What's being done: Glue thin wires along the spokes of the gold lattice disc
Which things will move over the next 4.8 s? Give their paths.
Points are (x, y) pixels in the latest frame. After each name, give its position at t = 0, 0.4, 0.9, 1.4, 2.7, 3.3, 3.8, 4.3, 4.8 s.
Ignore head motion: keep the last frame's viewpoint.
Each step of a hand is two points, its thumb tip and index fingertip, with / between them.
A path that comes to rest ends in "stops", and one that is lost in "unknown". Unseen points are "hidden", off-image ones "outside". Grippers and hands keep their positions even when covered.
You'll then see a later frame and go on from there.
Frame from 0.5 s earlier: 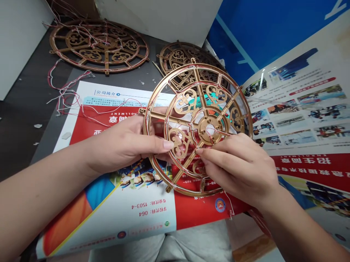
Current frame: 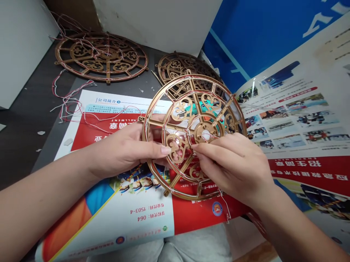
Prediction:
left hand: (178, 153)/(180, 151) (177, 151)/(186, 144) (176, 152)/(181, 150) (176, 151)/(182, 149) (177, 147)/(199, 130) (173, 146)/(193, 127) (175, 145)/(194, 124) (175, 147)/(187, 128) (176, 146)/(186, 121)
right hand: (201, 155)/(196, 151) (198, 155)/(193, 150) (199, 155)/(191, 149) (214, 151)/(209, 145) (209, 158)/(205, 154) (207, 159)/(203, 155) (206, 159)/(201, 154) (207, 157)/(201, 152) (203, 161)/(196, 151)

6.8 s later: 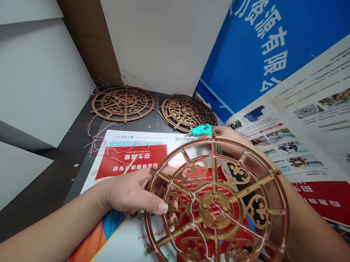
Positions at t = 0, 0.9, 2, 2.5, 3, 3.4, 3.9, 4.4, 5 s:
gold lattice disc with thin wires: (215, 211) (188, 163) hidden (192, 171) stops
teal hot glue gun: (203, 131) (226, 153) (223, 152) (224, 151) (226, 150) (226, 149) (227, 152) (225, 153) (222, 161)
left hand: (169, 215)/(189, 193) (168, 168)/(175, 165) unknown
right hand: (200, 140)/(208, 141) (224, 162)/(232, 165) (216, 161)/(225, 165) (217, 160)/(229, 166) (218, 158)/(230, 165) (220, 158)/(232, 166) (221, 160)/(233, 168) (220, 162)/(234, 169) (222, 171)/(234, 175)

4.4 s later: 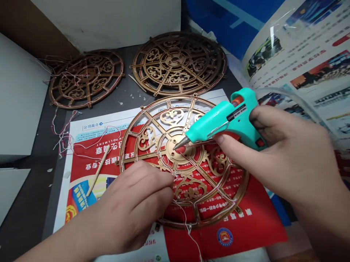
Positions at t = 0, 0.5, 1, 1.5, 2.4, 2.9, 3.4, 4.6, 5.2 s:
teal hot glue gun: (229, 120) (225, 137) (220, 144) (221, 146) (223, 149) (230, 142) (238, 136) (236, 66) (194, 59)
left hand: (152, 200)/(174, 201) (150, 203)/(172, 206) (148, 204)/(170, 209) (149, 203)/(169, 210) (149, 201)/(168, 209) (152, 199)/(167, 209) (151, 202)/(167, 211) (150, 204)/(167, 214) (148, 203)/(163, 213)
right hand: (223, 135)/(251, 144) (228, 149)/(250, 155) (223, 153)/(242, 159) (222, 159)/(249, 162) (222, 159)/(247, 162) unknown

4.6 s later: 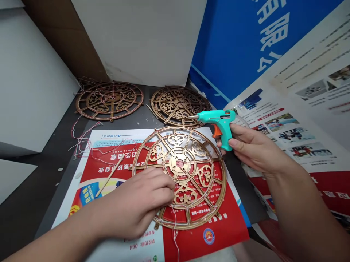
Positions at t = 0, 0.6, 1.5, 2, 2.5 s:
teal hot glue gun: (218, 122) (195, 109) (192, 115) (176, 121) (176, 121)
thin wooden stick: (108, 179) (108, 179) (108, 179) (108, 179) (111, 119)
left hand: (157, 203)/(172, 209) (155, 203)/(168, 209) (155, 204)/(170, 209) (160, 211)/(169, 210) (160, 211)/(171, 211)
right hand: (225, 139)/(214, 126) (195, 123)/(196, 116) (202, 119)/(203, 116) (129, 161)/(131, 165) (129, 135)/(126, 138)

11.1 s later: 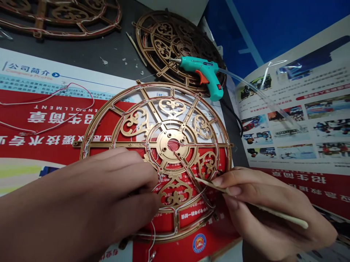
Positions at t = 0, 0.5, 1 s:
thin wooden stick: (252, 202) (256, 206) (349, 201)
right hand: (229, 196)/(229, 191) (234, 198)/(238, 196) (315, 189)/(337, 204)

